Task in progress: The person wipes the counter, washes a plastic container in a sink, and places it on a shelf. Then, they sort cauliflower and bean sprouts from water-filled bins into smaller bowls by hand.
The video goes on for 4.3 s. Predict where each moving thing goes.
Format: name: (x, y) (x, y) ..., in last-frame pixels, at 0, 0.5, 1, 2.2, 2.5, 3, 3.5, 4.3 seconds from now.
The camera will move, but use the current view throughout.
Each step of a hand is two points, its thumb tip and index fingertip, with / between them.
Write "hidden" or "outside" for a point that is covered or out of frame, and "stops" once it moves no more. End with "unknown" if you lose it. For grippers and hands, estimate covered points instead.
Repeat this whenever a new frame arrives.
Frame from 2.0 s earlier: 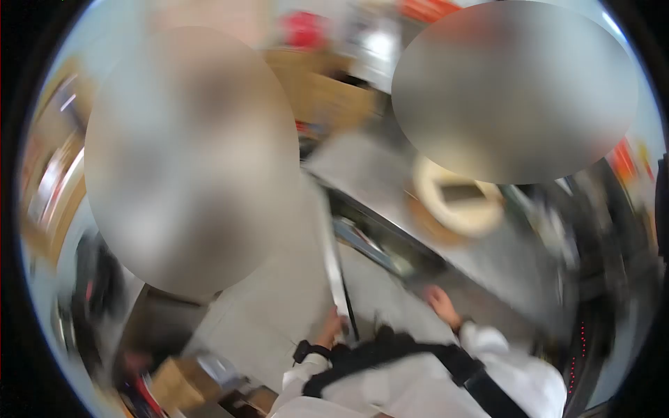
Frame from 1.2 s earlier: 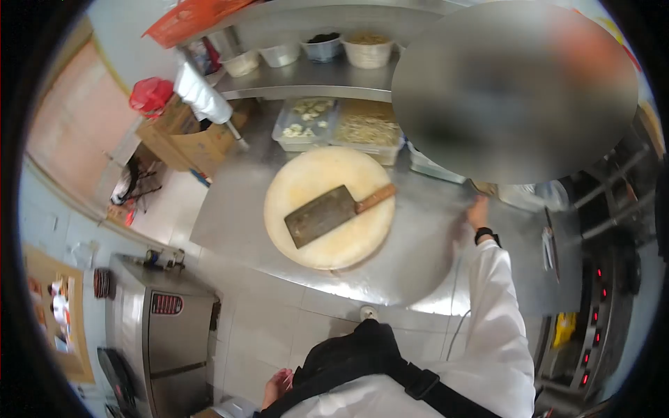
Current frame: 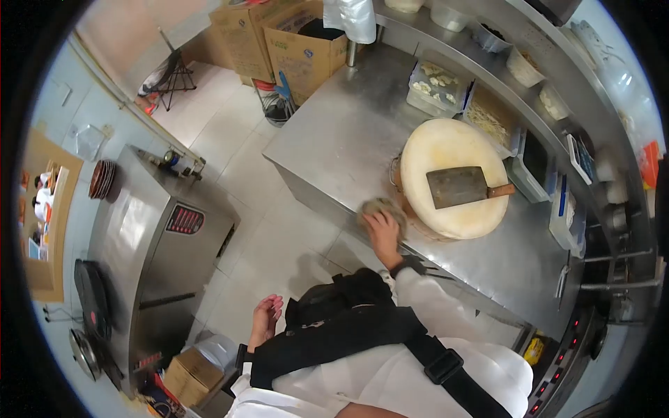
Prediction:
brown wiping cloth: (380, 217) (370, 117) (363, 86) (466, 277) (459, 250) (444, 204) (484, 185) hidden
round chopping block: (454, 178) (454, 178) (454, 178) (454, 178) (452, 187) (402, 139) (359, 107) (351, 94)
cleaver with wooden handle: (464, 187) (464, 187) (464, 187) (464, 187) (457, 201) (394, 146) (345, 114) (347, 108)
left hand: (270, 301)/(275, 296) (233, 249)/(241, 249) (230, 175)/(236, 183) (281, 141)/(287, 144) (344, 150)/(348, 155) (334, 133)/(338, 141) (300, 111)/(295, 115) (305, 140)/(311, 142)
right hand: (372, 228)/(368, 216) (362, 111)/(367, 99) (357, 80)/(357, 72) (474, 266)/(478, 263) (498, 222)/(494, 216) (440, 193)/(438, 189) (487, 169)/(493, 160) (452, 29)/(463, 27)

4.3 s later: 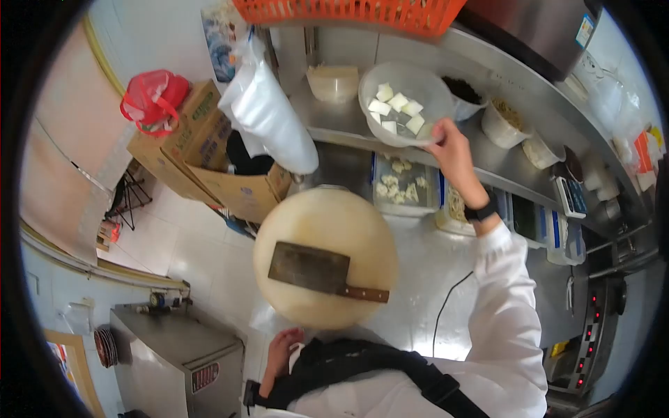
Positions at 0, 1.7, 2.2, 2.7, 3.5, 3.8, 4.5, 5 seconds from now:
translucent bowl of melon chunks: (405, 104) (341, 335) (349, 329) (353, 279) (328, 212) stops
right hand: (423, 143)/(438, 134) (384, 388)/(399, 379) (394, 393)/(409, 388) (388, 333)/(397, 328) (386, 234)/(376, 231) (344, 216)/(338, 216) (485, 222)/(475, 226) (479, 228)/(477, 227)

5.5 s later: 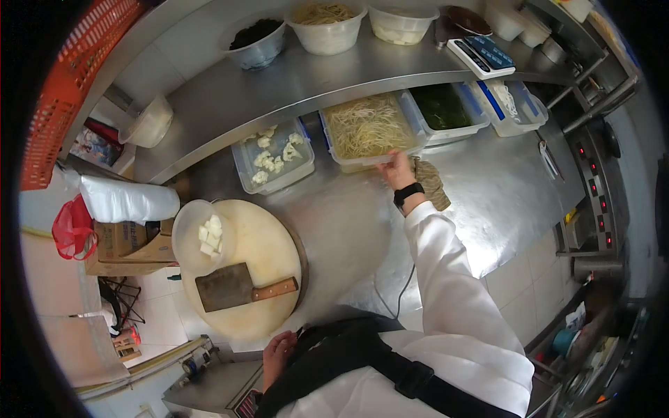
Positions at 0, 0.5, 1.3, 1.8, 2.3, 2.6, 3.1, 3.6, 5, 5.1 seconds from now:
brown wiping cloth: (431, 184) (431, 184) (431, 184) (431, 184) (431, 184) (431, 184) (431, 184) (431, 184) (428, 179) (449, 166)
plastic bin of bean sprouts: (370, 131) (367, 130) (371, 132) (371, 132) (371, 132) (371, 132) (371, 132) (369, 130) (391, 120) (391, 120)
plastic bin of dark green seaweed: (444, 110) (444, 110) (444, 110) (444, 110) (442, 115) (450, 113) (470, 108) (465, 104) stops
left hand: (285, 340)/(289, 333) (261, 322)/(277, 312) (275, 323)/(281, 317) (420, 255)/(414, 254) (427, 260)/(421, 260) (421, 274)/(417, 270) (403, 298)/(401, 289) (400, 316)/(399, 305) (362, 323)/(364, 314) (359, 324)/(362, 315)
right hand: (389, 150)/(389, 152) (390, 147)/(382, 150) (514, 141)/(506, 143) (516, 118)/(511, 119) (473, 111)/(473, 104) (486, 115)/(484, 104) (477, 108)/(480, 99) (408, 150)/(409, 143) (453, 201)/(447, 190) (459, 187)/(457, 178)

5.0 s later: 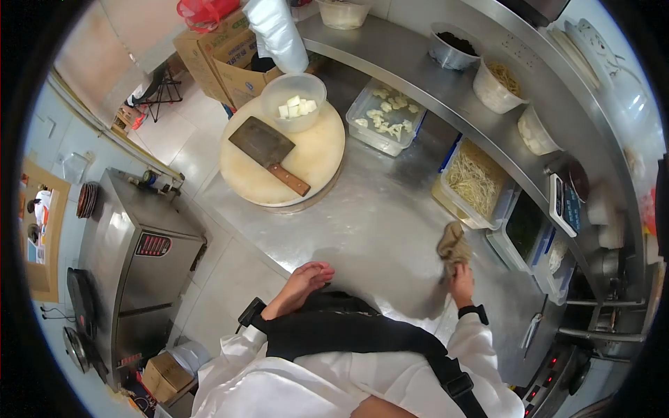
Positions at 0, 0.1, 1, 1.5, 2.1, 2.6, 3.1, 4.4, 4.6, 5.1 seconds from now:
brown wiping cloth: (454, 247) (474, 255) (484, 266) stops
clear rectangular cauliflower bin with blue clips: (386, 117) (386, 117) (391, 130) (393, 190) (387, 244) (400, 247) (406, 257) stops
small clear round plastic bowl: hidden hidden hidden hidden hidden hidden hidden (554, 257) (442, 273) (334, 202)
cauliflower florets: (387, 116) (387, 116) (390, 129) (388, 191) (383, 241) (394, 239) (405, 256) (380, 244) stops
left hand: (319, 269)/(326, 266) (317, 267)/(324, 265) (297, 271)/(304, 268) (316, 269)/(325, 265) (349, 273)/(361, 261) (365, 278)/(369, 271) (379, 295)/(381, 289) (414, 285)/(413, 272) (400, 274)/(400, 257) (318, 211)/(307, 189)
right hand: (452, 277)/(457, 266) (466, 274)/(470, 267) (391, 172)/(395, 164) (404, 232)/(407, 237) (431, 264)/(435, 270) (470, 252)/(466, 259) (611, 254)/(607, 254) (523, 283)/(529, 277) (438, 296)/(440, 295) (371, 242)/(388, 220)

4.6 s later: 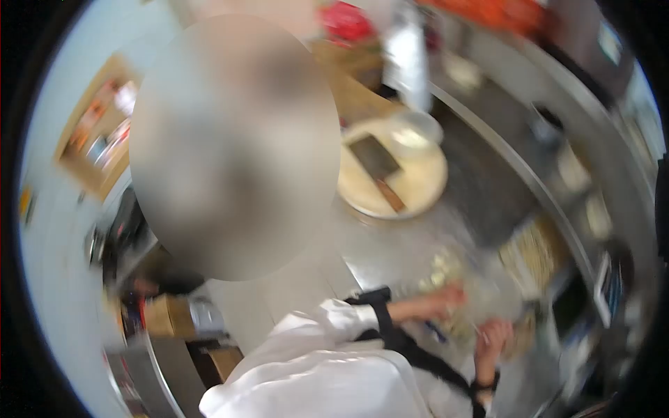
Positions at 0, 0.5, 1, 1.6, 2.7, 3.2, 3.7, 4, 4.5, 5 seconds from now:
small clear round plastic bowl: (491, 311) (426, 221) (453, 244) (459, 274) (466, 250) (462, 251) (457, 267) (458, 264) (460, 270) (462, 259)
cauliflower florets: (446, 274) (446, 274) (458, 298) (476, 298) (463, 250) (458, 250) (452, 268) (452, 266) (452, 273) (458, 258)
left hand: (459, 298)/(461, 287) (413, 222)/(407, 204) (454, 266)/(468, 236) (448, 264)/(450, 256) (450, 240)/(457, 237) (445, 240)/(452, 234) (442, 254)/(448, 249) (442, 251)/(447, 247) (447, 257)/(451, 251) (447, 240)/(451, 245)
right hand: (480, 332)/(483, 331) (439, 271)/(459, 257) (433, 301)/(440, 283) (469, 298)/(476, 290) (420, 284)/(439, 269) (445, 303)/(447, 296) (487, 284)/(497, 274) (448, 308)/(464, 294) (485, 283)/(492, 274) (440, 297)/(456, 292)

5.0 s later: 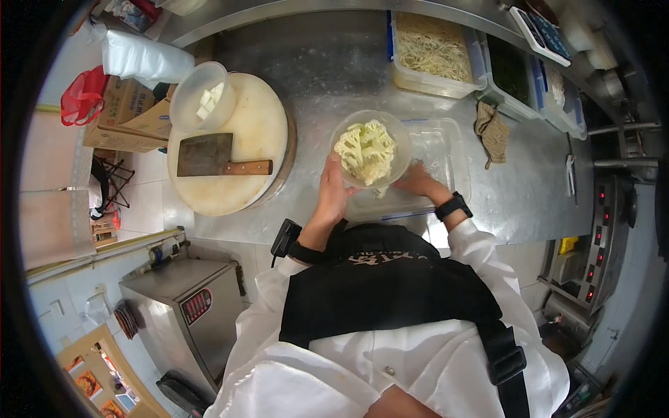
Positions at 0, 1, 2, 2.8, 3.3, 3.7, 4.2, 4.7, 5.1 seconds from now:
clear rectangular cauliflower bin with blue clips: (406, 169) (406, 169) (406, 169) (406, 169) (406, 169) (406, 169) (403, 167) (398, 166) (395, 190)
small clear round plastic bowl: (370, 149) (383, 164) (408, 158) (406, 153) (421, 148) (494, 131) (475, 131) (472, 125) (472, 125)
cauliflower florets: (366, 152) (377, 160) (407, 160) (406, 156) (420, 149) (492, 131) (473, 131) (470, 126) (470, 126)
left hand: (335, 154)/(346, 148) (366, 163)/(359, 150) (383, 160)/(388, 149) (393, 158)/(383, 142) (394, 157)/(385, 140) (351, 182)/(351, 166) (338, 185)/(329, 172) (341, 189)/(331, 176) (341, 219)/(331, 215)
right hand: (391, 185)/(399, 163) (376, 174)/(378, 141) (447, 158)/(447, 136) (433, 164)/(426, 147) (450, 161)/(442, 144) (510, 149)/(505, 138) (488, 144)/(484, 139) (473, 158)/(471, 164) (451, 161)/(455, 163)

